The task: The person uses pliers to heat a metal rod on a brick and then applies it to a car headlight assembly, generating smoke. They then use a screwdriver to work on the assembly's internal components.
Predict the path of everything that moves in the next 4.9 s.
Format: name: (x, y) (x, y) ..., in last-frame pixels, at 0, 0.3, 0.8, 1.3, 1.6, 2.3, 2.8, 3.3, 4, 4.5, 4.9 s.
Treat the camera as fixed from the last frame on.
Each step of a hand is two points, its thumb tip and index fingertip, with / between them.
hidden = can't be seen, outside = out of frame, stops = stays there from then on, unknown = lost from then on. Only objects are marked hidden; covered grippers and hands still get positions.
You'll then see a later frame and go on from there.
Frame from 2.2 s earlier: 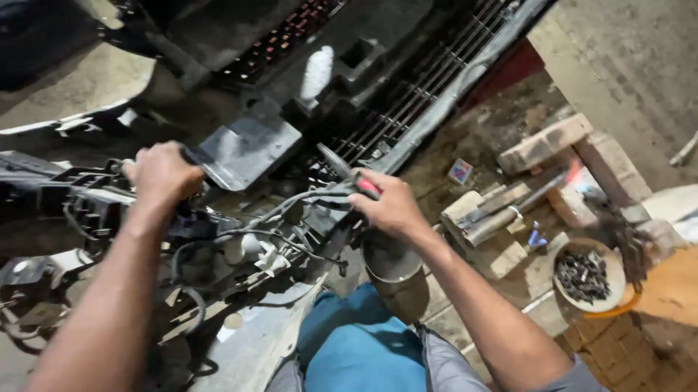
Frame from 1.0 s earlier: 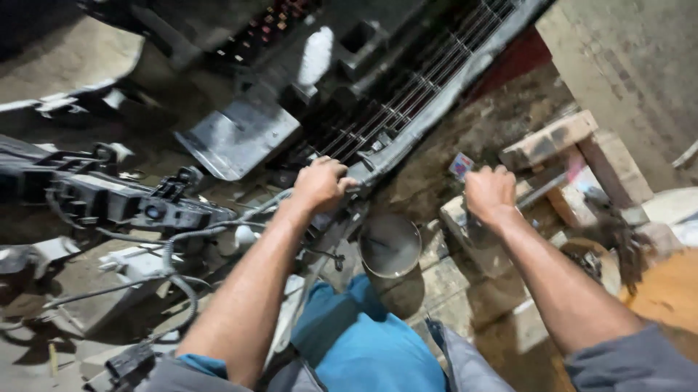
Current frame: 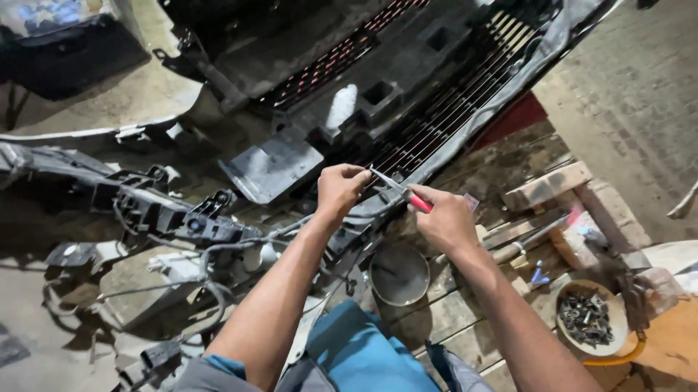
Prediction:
red-handled needle-nose pliers: (406, 193) (388, 200) (381, 203) (381, 207) (382, 206) (381, 196) (368, 204) (370, 205) (470, 204) (588, 237) (585, 235)
small bent metal wire: (371, 167) (350, 175) (346, 177) (350, 178) (352, 178) (338, 169) (336, 171) (340, 171) (457, 170) (578, 215) (574, 214)
left hand: (369, 174)/(366, 169) (351, 184)/(351, 182) (353, 185)/(351, 186) (353, 184)/(353, 185) (353, 186)/(352, 186) (336, 175)/(339, 175) (335, 177)/(337, 177) (338, 177)/(339, 176) (297, 182)/(289, 164) (390, 221)/(402, 190) (383, 221)/(399, 188)
right hand: (413, 208)/(410, 187) (394, 216)/(389, 194) (381, 221)/(377, 196) (380, 224)/(385, 225) (391, 230)/(390, 218) (388, 219)/(384, 197) (380, 228)/(369, 199) (378, 228)/(369, 200) (464, 212)/(481, 211) (579, 247)/(587, 253) (578, 242)/(586, 254)

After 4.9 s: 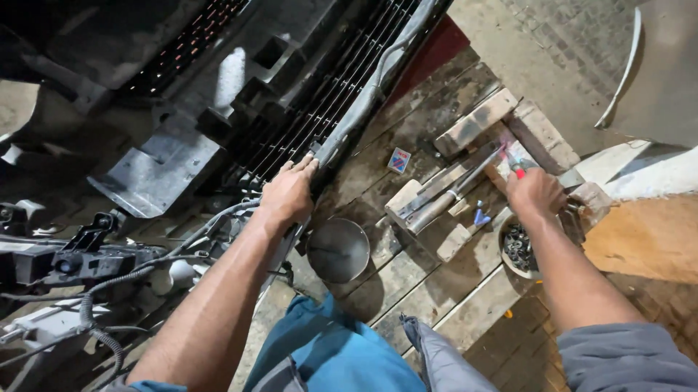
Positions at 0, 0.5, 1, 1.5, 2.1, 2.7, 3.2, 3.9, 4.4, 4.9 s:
red-handled needle-nose pliers: (517, 169) (513, 160) (511, 161) (510, 161) (509, 159) (507, 158) (506, 160) (510, 159) stops
right hand: (510, 178)/(521, 188) (518, 167)/(519, 179) (515, 168)/(515, 180) (514, 170)/(516, 181) (520, 164)/(513, 184) (510, 168)/(515, 179) (507, 170)/(508, 180) (505, 175)/(510, 180) (507, 171)/(510, 180) (511, 173)/(514, 184)

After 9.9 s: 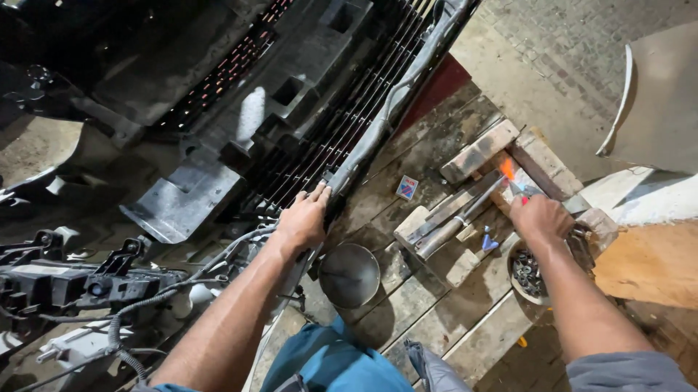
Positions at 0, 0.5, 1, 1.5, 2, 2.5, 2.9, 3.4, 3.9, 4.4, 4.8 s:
red-handled needle-nose pliers: (519, 194) (526, 189) (525, 191) (524, 190) (524, 191) (524, 191) (524, 191) (523, 192) (528, 151) (207, 228) (172, 251)
small bent metal wire: (508, 176) (511, 175) (510, 177) (508, 177) (509, 177) (508, 178) (508, 178) (507, 179) (520, 126) (159, 234) (126, 260)
left hand: (316, 231)/(327, 190) (313, 228)/(329, 185) (310, 229)/(328, 185) (312, 229)/(329, 185) (313, 231)/(326, 189) (313, 230)/(326, 188) (312, 230)/(326, 189) (313, 232)/(325, 189) (260, 200)/(266, 184) (140, 244)/(135, 242) (135, 249)/(136, 249)
right hand: (515, 201)/(528, 215) (523, 197)/(536, 214) (521, 199)/(533, 216) (521, 200)/(531, 216) (519, 202)/(532, 214) (519, 203)/(533, 215) (519, 202)/(533, 214) (517, 202)/(531, 214) (525, 153)/(519, 159) (211, 241)/(210, 219) (185, 258)/(175, 244)

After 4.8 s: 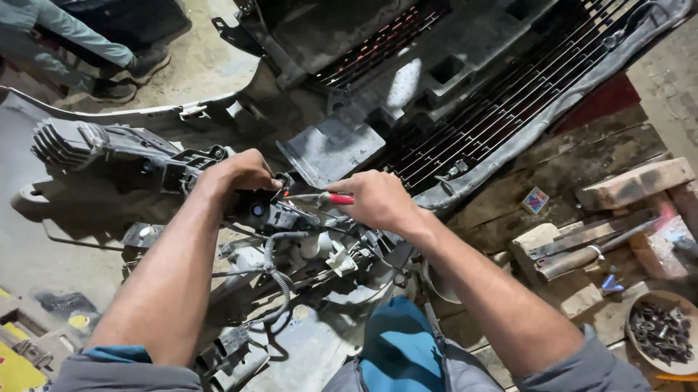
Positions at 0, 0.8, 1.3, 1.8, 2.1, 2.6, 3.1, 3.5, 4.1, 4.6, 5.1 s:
red-handled needle-nose pliers: (325, 198) (313, 201) (312, 203) (316, 203) (316, 202) (325, 195) (419, 152) (584, 189) (675, 248) (669, 245) (677, 245)
small bent metal wire: (287, 195) (277, 199) (276, 199) (283, 197) (284, 196) (293, 191) (385, 127) (563, 152) (666, 224) stops
left hand: (279, 186)/(276, 186) (278, 189)/(275, 185) (268, 184)/(271, 187) (275, 183)/(275, 189) (274, 185)/(274, 187) (273, 187)/(274, 186) (266, 184)/(267, 190) (411, 162)/(420, 141) (465, 214)/(470, 178) (470, 220)/(468, 181) (476, 219)/(469, 180)
right hand: (336, 208)/(327, 192) (338, 210)/(315, 198) (343, 214)/(319, 202) (346, 213)/(321, 201) (347, 212)/(321, 199) (353, 201)/(329, 189) (432, 166)/(425, 145) (580, 199)/(598, 189) (672, 256)/(669, 263) (664, 254)/(664, 261) (674, 255)/(670, 266)

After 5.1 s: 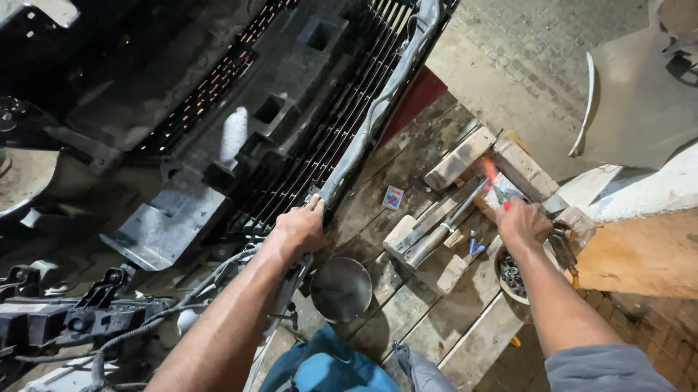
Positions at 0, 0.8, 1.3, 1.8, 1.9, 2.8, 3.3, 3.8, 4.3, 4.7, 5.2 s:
red-handled needle-nose pliers: (503, 199) (502, 198) (502, 196) (501, 197) (499, 196) (501, 194) (501, 196) (501, 197) (513, 177) (239, 204) (146, 282)
small bent metal wire: (490, 183) (489, 183) (489, 182) (488, 184) (485, 183) (488, 183) (489, 184) (487, 185) (502, 156) (188, 191) (100, 295)
left hand: (333, 238)/(321, 203) (327, 240)/(321, 203) (329, 239)/(321, 202) (324, 241)/(320, 203) (324, 242)/(321, 202) (326, 240)/(321, 203) (325, 240)/(321, 203) (327, 242)/(322, 204) (291, 216)/(288, 200) (117, 246)/(122, 240) (111, 279)/(119, 272)
right hand: (502, 209)/(507, 218) (499, 210)/(507, 219) (500, 207)/(506, 217) (501, 208)/(507, 218) (500, 209)/(508, 220) (499, 208)/(506, 217) (500, 210)/(505, 219) (498, 209)/(506, 218) (509, 183)/(523, 195) (247, 219)/(245, 197) (154, 286)/(151, 273)

